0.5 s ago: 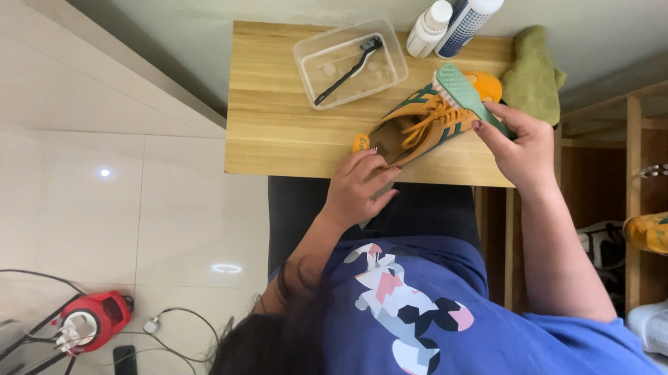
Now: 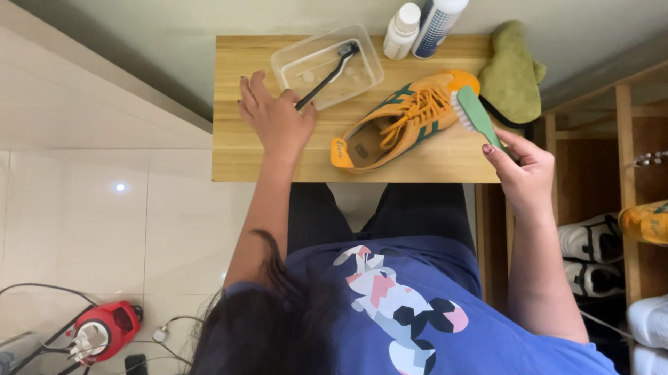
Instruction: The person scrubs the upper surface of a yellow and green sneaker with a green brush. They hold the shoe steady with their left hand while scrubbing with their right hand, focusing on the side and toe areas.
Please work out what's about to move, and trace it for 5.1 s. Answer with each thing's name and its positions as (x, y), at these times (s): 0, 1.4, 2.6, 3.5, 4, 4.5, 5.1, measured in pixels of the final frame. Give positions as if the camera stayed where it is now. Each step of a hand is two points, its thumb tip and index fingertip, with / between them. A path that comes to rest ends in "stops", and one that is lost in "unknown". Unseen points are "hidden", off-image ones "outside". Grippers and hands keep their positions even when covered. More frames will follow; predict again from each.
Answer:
green scrubbing brush: (481, 121) (472, 123) (470, 123) (367, 56) (357, 59) (344, 76) (370, 70)
yellow and green sneaker: (405, 121) (405, 121) (405, 121) (397, 126) (398, 125) (399, 127) (394, 129)
black toothbrush: (329, 77) (292, 87) (312, 90) stops
left hand: (309, 106)/(300, 106) (270, 105)/(266, 108) (297, 118)/(289, 115) (361, 186)/(348, 156) (353, 172)/(331, 138) stops
right hand: (486, 147)/(492, 129) (480, 151)/(486, 133) (477, 150)/(482, 134) (374, 74)/(373, 56) (368, 70)/(368, 58) (357, 85)/(356, 73) (379, 84)/(378, 74)

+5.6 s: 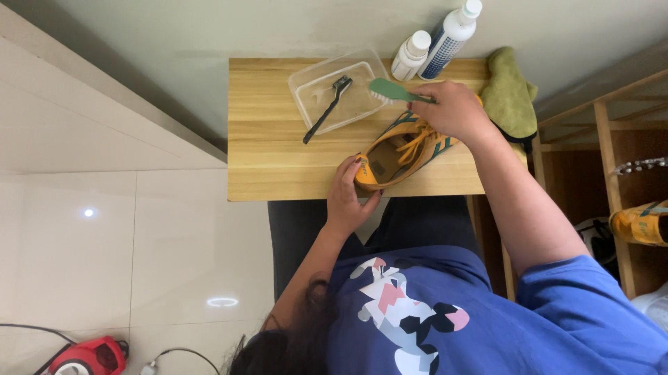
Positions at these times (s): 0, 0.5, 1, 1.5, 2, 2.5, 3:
green scrubbing brush: (398, 93) (398, 96) (462, 121) (469, 153) (462, 166) (458, 164) (457, 165)
left hand: (379, 187)/(360, 160) (381, 188)/(354, 161) (387, 191)/(357, 149) (396, 193)/(373, 158) (398, 193)/(371, 152) (386, 184)/(362, 148) (387, 185)/(368, 153)
right hand: (407, 108)/(405, 98) (413, 107)/(407, 100) (474, 141)/(473, 120) (490, 170)/(484, 158) (494, 163)/(485, 161) (486, 163)/(482, 160) (485, 162)/(478, 157)

